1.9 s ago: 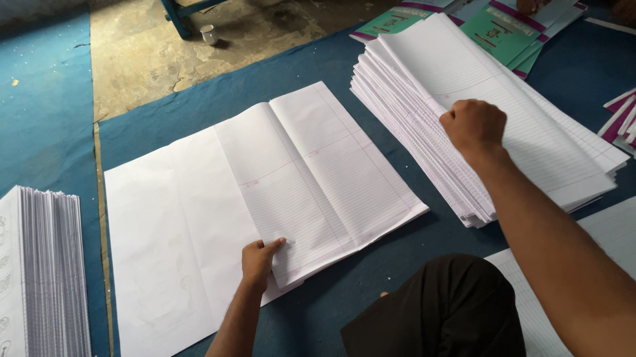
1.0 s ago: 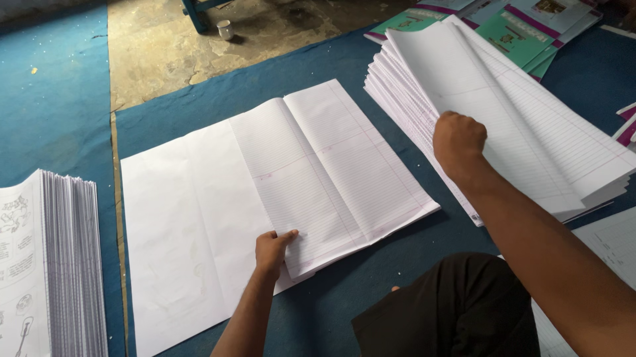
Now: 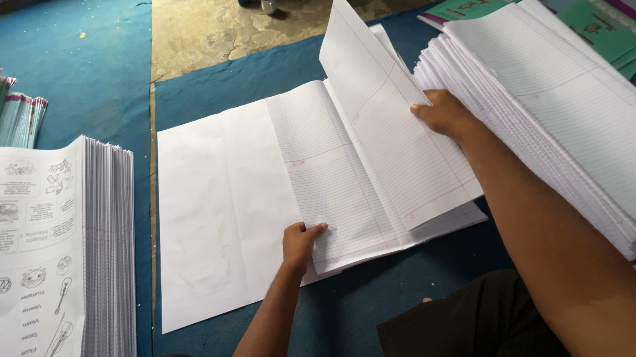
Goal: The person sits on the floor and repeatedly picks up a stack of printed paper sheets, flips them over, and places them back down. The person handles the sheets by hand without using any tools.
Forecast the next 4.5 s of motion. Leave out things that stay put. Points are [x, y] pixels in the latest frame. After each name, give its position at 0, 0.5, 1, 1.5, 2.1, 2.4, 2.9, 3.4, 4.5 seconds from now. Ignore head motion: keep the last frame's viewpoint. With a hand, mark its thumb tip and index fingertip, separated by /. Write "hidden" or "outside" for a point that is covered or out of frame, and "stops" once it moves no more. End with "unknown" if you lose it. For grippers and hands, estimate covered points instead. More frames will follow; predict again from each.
folded bundle of ruled sheets: [402, 124] [402, 140] [403, 144] [406, 145] [405, 148] [404, 149] [401, 153] [402, 152] [378, 156]
left hand: [324, 225]/[321, 230] [324, 225]/[321, 230] [324, 224]/[320, 230] [324, 224]/[321, 229] [324, 224]/[321, 229] [324, 224]/[320, 229] [321, 227]/[320, 229] [320, 230]/[320, 232] [416, 180]/[417, 183]
right hand: [413, 109]/[417, 102] [427, 135]/[433, 128] [429, 142]/[442, 130] [432, 146]/[439, 138] [432, 147]/[448, 136] [431, 149]/[447, 137] [430, 157]/[446, 144] [431, 156]/[447, 139] [408, 163]/[415, 164]

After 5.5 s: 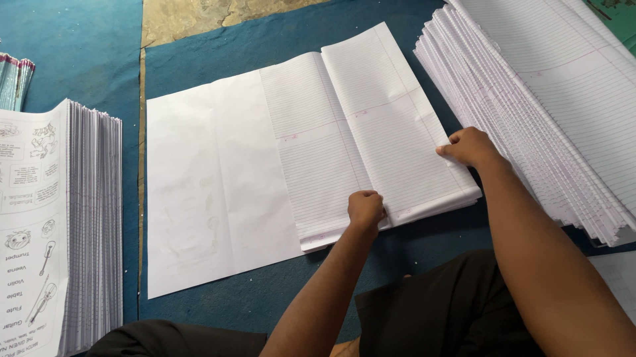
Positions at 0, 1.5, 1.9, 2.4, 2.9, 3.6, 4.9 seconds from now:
folded bundle of ruled sheets: [393, 127] [384, 128] [378, 128] [372, 128] [335, 126] [270, 159] [267, 160]
left hand: [380, 199]/[381, 195] [363, 183]/[364, 182] [362, 201]/[362, 205] [349, 206]/[350, 208] [288, 196]/[297, 206] [165, 240]/[166, 242] [163, 234]/[158, 239]
right hand: [437, 152]/[452, 143] [416, 154]/[428, 161] [410, 159]/[424, 161] [397, 161]/[404, 155] [362, 161]/[361, 151] [302, 194]/[303, 185] [300, 198]/[304, 190]

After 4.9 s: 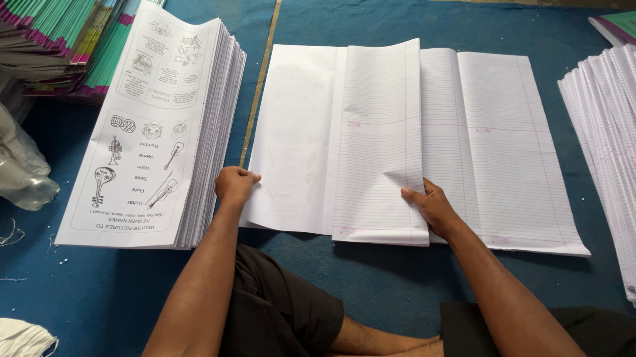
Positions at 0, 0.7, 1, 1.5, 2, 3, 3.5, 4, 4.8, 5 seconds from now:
folded bundle of ruled sheets: [381, 141] [381, 142] [383, 143] [384, 142] [375, 137] [402, 140] hidden hidden hidden hidden
white sheet printed with instrument pictures: [323, 137] [322, 137] [323, 137] [322, 137] [311, 133] [363, 135] [376, 135] [378, 135] [374, 135] [362, 134]
left hand: [260, 178]/[254, 181] [253, 174]/[248, 175] [255, 173]/[250, 173] [263, 168]/[263, 173] [273, 148]/[279, 163] [377, 172]/[369, 183] [375, 167]/[384, 186] [329, 178]/[324, 178] [343, 175]/[344, 180] [329, 167]/[330, 171]
right hand: [403, 190]/[404, 182] [404, 191]/[405, 183] [404, 192]/[404, 184] [404, 190]/[406, 182] [398, 184]/[397, 176] [396, 185]/[395, 179] [407, 168]/[397, 175] [400, 185]/[399, 184] [401, 174]/[394, 185] [405, 173]/[395, 185]

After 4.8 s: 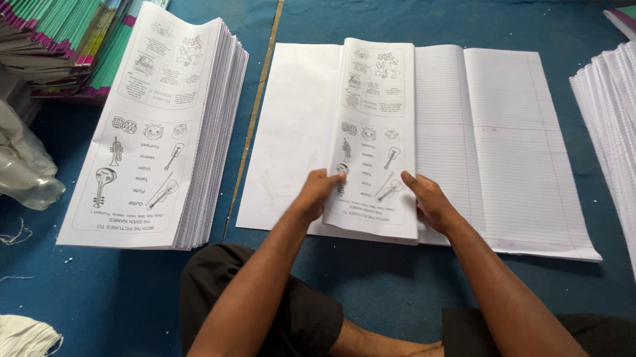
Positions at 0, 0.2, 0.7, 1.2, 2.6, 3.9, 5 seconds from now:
white sheet printed with instrument pictures: [376, 134] [363, 133] [353, 132] [359, 138] [361, 89] [369, 72] [353, 65]
left hand: [344, 175]/[346, 180] [329, 168]/[331, 171] [318, 171]/[322, 174] [331, 188]/[333, 192] [318, 91]/[325, 85] [315, 125]/[321, 127] [301, 144]/[305, 146]
right hand: [403, 173]/[396, 185] [407, 173]/[397, 185] [402, 157]/[380, 173] [378, 190]/[382, 188] [394, 159]/[400, 144] [395, 117]/[394, 106] [378, 135]/[373, 123]

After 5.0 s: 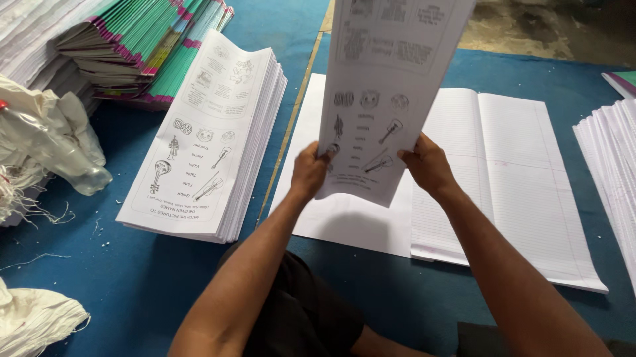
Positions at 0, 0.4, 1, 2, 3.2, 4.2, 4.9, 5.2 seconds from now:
white sheet printed with instrument pictures: [383, 89] [325, 86] [210, 112] [199, 133] [199, 130] [201, 127] stops
left hand: [329, 153]/[331, 155] [279, 131]/[280, 132] [175, 154]/[176, 153] [167, 149]/[161, 159] [175, 149]/[168, 177] [175, 147]/[169, 174] [180, 110]/[173, 126] [177, 101]/[175, 117]
right hand: [398, 151]/[395, 140] [345, 139]/[345, 131] [241, 158]/[244, 152] [230, 176]/[258, 146] [230, 174]/[247, 184] [233, 172]/[248, 183] [234, 154]/[257, 162] [239, 128]/[255, 143]

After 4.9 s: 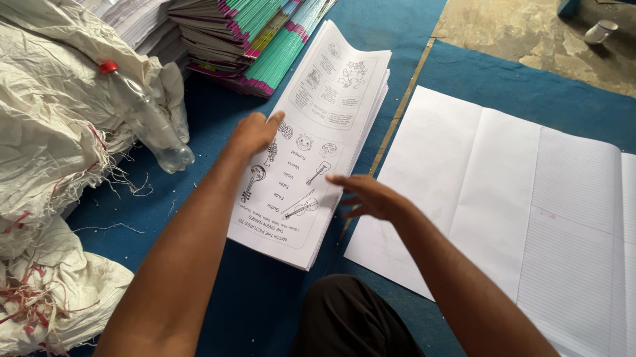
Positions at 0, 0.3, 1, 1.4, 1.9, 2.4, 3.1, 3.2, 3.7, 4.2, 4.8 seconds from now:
open stack of ruled sheets: [603, 240] [603, 240] [603, 240] [603, 240] [603, 240] [603, 240] [603, 240] [603, 240] [603, 240] [603, 240] [593, 252]
left hand: [282, 115]/[267, 128] [279, 103]/[269, 117] [273, 113]/[268, 121] [275, 115]/[269, 123] [280, 110]/[269, 114] [347, 113]/[327, 86] [463, 234]/[454, 217] [480, 252]/[470, 238] [499, 272]/[488, 269] [492, 269]/[489, 271] [506, 281]/[494, 277]
right hand: [331, 176]/[342, 182] [340, 146]/[345, 161] [337, 151]/[343, 167] [338, 153]/[349, 167] [343, 151]/[354, 162] [411, 157]/[406, 168] [498, 230]/[498, 235] [512, 252]/[516, 255] [514, 291]/[527, 296] [505, 304]/[520, 303] [523, 302]/[526, 307]

